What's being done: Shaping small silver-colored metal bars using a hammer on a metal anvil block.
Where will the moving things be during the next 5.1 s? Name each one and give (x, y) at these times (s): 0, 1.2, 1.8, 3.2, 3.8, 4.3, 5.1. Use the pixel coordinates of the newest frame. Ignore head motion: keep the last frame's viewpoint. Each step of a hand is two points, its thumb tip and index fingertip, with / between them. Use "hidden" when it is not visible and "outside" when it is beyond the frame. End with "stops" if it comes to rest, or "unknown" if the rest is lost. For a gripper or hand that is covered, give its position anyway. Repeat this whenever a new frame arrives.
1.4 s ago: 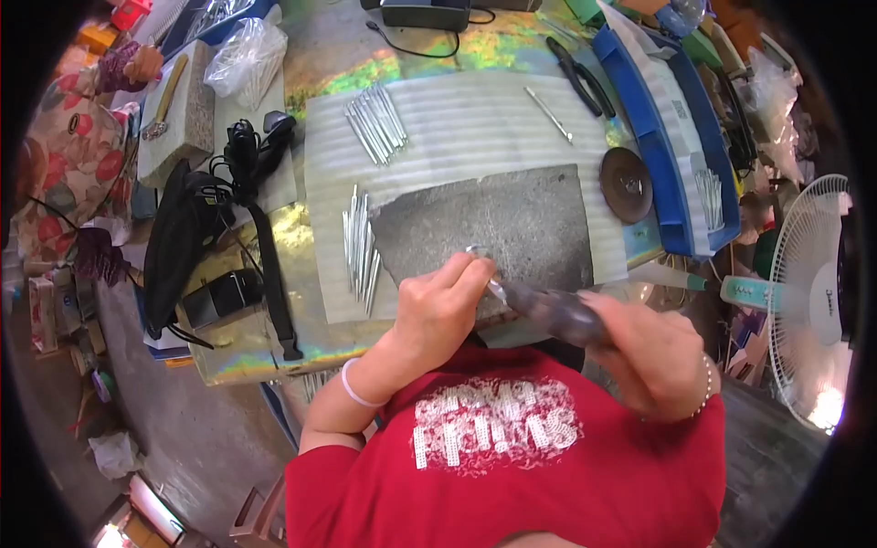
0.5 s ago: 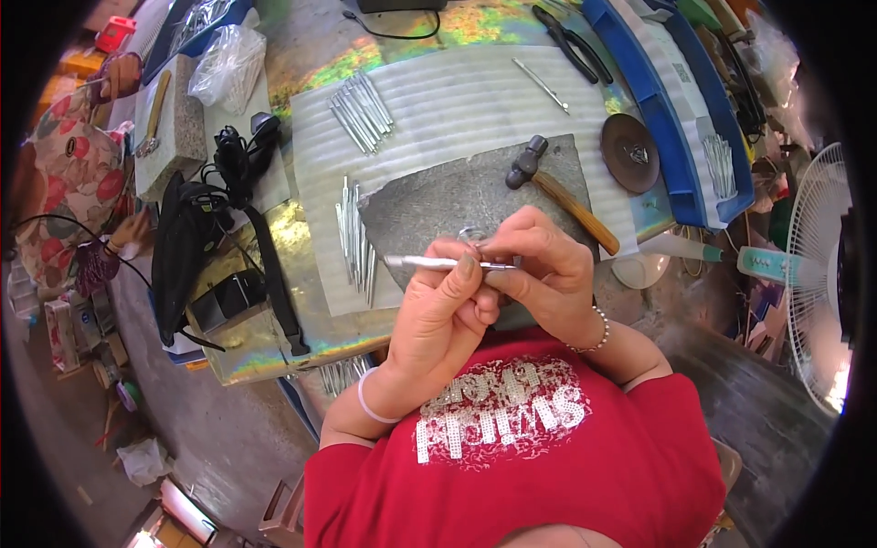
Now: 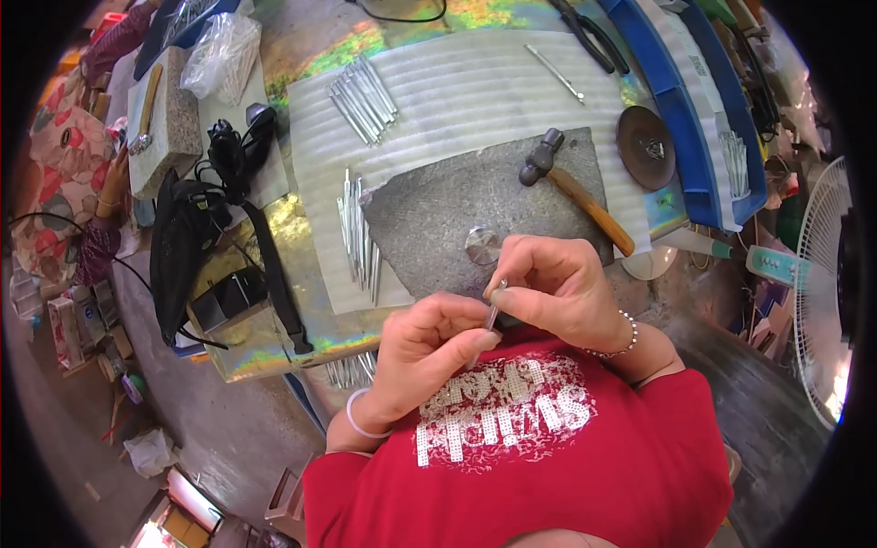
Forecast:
ball-peen hammer with wooden handle: (573, 190) (573, 190) (573, 190) (573, 190) (570, 185) (572, 191) (609, 206)
slim silver metal bar: (491, 319) (478, 303) (469, 275) (388, 83) hidden hidden hidden
left hand: (484, 335)/(482, 317) (486, 321)/(479, 313) (477, 292)/(470, 286) (337, 277)/(325, 258) (340, 239)/(335, 216) (334, 241)/(331, 218) (335, 246)/(329, 236)
right hand: (502, 295)/(499, 291) (471, 274)/(465, 275) (480, 240)/(467, 218) (390, 78)/(394, 69) (582, 217)/(579, 170) (591, 225)/(587, 178) (601, 225)/(601, 194)

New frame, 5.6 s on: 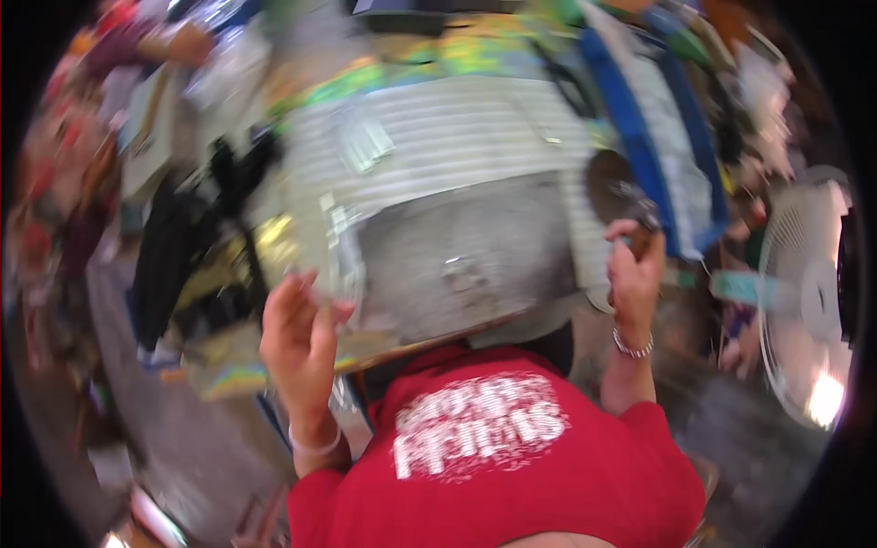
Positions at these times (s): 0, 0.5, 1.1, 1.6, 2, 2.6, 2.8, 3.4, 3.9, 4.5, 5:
ball-peen hammer with wooden handle: (639, 230) (617, 177) (651, 169) (612, 183) (542, 178) (582, 213) (561, 264) (519, 292) (510, 286) (524, 266) (517, 267)
slim silver metal bar: (315, 295) (405, 299) (368, 289) (364, 289) (359, 279) (372, 290) (393, 293) (420, 291) (408, 297) (384, 280) (411, 285)
left hand: (326, 307)/(302, 274) (415, 297)/(419, 280) (396, 293)/(388, 283) (390, 289)/(379, 279) (383, 279)/(375, 275) (381, 288)/(372, 274) (409, 301)/(405, 288) (432, 309)/(445, 300) (437, 315)/(440, 303) (419, 289)/(419, 281) (445, 286)/(450, 281)
right hand: (620, 243)/(626, 228) (618, 188)/(621, 185) (636, 181)/(637, 183) (601, 190)/(601, 190) (547, 193)/(556, 190) (577, 225)/(581, 224) (550, 282)/(546, 271) (489, 332)/(484, 310) (485, 325)/(481, 305) (508, 283)/(503, 262) (501, 288)/(502, 264)

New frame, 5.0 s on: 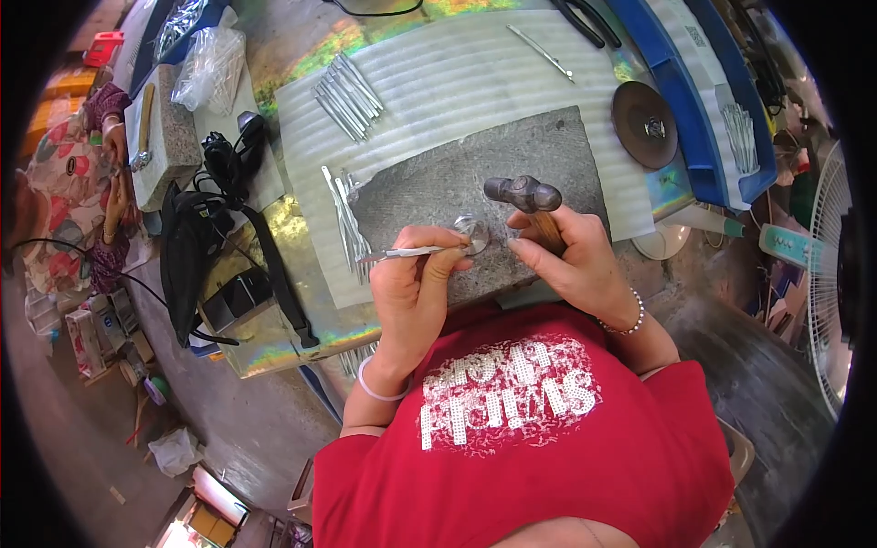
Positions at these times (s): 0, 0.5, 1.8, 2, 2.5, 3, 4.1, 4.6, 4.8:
ball-peen hammer with wooden handle: (539, 219) (538, 222) (568, 305) (594, 298) (561, 313) (617, 370) (544, 194) stops
slim silver metal bar: (414, 252) (423, 262) (486, 257) (490, 256) (485, 253) (500, 252) (392, 225) (392, 218) (384, 217)
left hand: (453, 249)/(457, 243) (460, 252)/(461, 246) (473, 251)/(482, 248) (471, 250)/(480, 247) (471, 251)/(480, 248) (475, 255)/(479, 252) (421, 241)/(427, 225) (415, 223)/(423, 212) (424, 224)/(429, 213)
right hand: (519, 246)/(518, 218) (518, 248)/(522, 218) (590, 341)/(565, 286) (598, 376)/(575, 291) (594, 344)/(574, 299) (635, 413)/(634, 389) unknown

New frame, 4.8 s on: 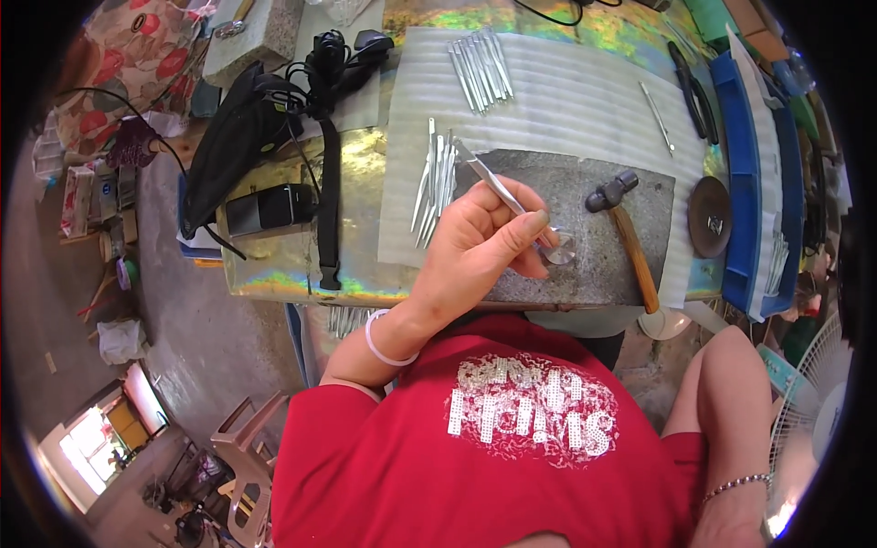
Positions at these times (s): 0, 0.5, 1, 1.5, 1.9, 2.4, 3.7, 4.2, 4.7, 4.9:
ball-peen hammer with wooden handle: (626, 236) (626, 236) (646, 246) (696, 300) (702, 318) (678, 304) (658, 350) (647, 226) (653, 236) (653, 236)
slim silver metal bar: (502, 190) (525, 223) (519, 220) (520, 221) (524, 218) (558, 284) (566, 260) (515, 190) (516, 200) (514, 219)
left hand: (540, 215)/(543, 207) (547, 245)/(551, 240) (545, 242)/(548, 238) (546, 239)/(547, 240) (549, 240)/(549, 240) (546, 259)/(568, 253) (554, 262)/(570, 258) (526, 203)/(546, 199) (528, 211)/(539, 211) (531, 240)/(541, 207)

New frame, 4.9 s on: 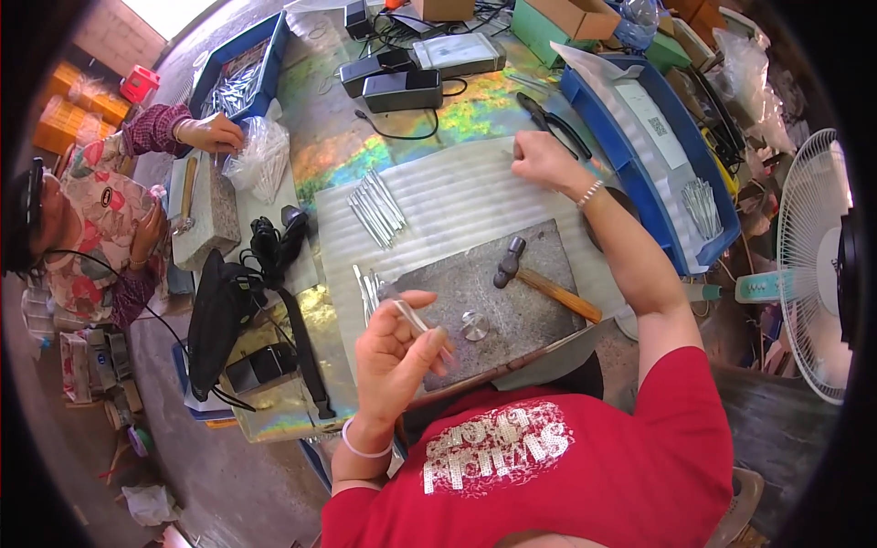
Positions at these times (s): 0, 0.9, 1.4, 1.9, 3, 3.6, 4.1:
slim silver metal bar: (415, 322) (492, 335) (493, 340) (488, 366) (488, 366) (530, 384) (518, 361)
slim silver metal bar with pointed tip: (519, 153) (502, 333) (498, 336) (494, 357) (499, 365) (538, 376) (529, 360)
left hand: (432, 330)/(432, 305) (495, 351)/(489, 344) (491, 358)/(486, 353) (496, 345)/(492, 352) (501, 349)/(490, 352) (541, 361)/(525, 374) (528, 360)/(516, 353)
right hand: (522, 159)/(524, 152) (500, 347)/(503, 329) (495, 350)/(500, 336) (498, 326)/(510, 329) (495, 307)/(502, 319) (547, 327)/(550, 342) (537, 303)/(535, 320)

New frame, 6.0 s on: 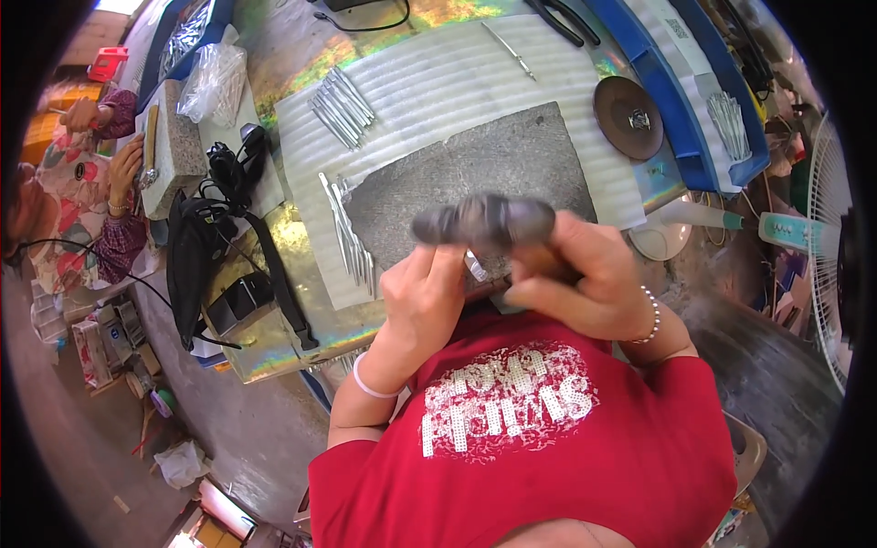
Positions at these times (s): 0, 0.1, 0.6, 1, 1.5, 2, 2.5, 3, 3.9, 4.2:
ball-peen hammer with wooden handle: (514, 244) (475, 290) (566, 278) (578, 289) (560, 190) (539, 167) stops
slim silver metal bar: (473, 263) (474, 261) (480, 252) (482, 251) (380, 242) (444, 258) (477, 298) (468, 304) (459, 287) (462, 297)
left hand: (459, 258)/(466, 239) (470, 265)/(473, 246) (464, 253)/(469, 241) (463, 257)/(468, 241) (441, 259)/(447, 252) (454, 248)/(463, 249) (472, 318)/(469, 296) (468, 316)/(470, 305) (473, 301)/(455, 294) (466, 307)/(469, 294)
right hand: (526, 277)/(516, 230) (486, 305)/(473, 264) (592, 322)/(563, 262) (614, 337)/(591, 285) (589, 231)/(573, 176) (486, 279)/(482, 243) (482, 270)/(477, 266) (458, 280)/(464, 280) (448, 259)/(438, 261) (445, 272)/(445, 266)

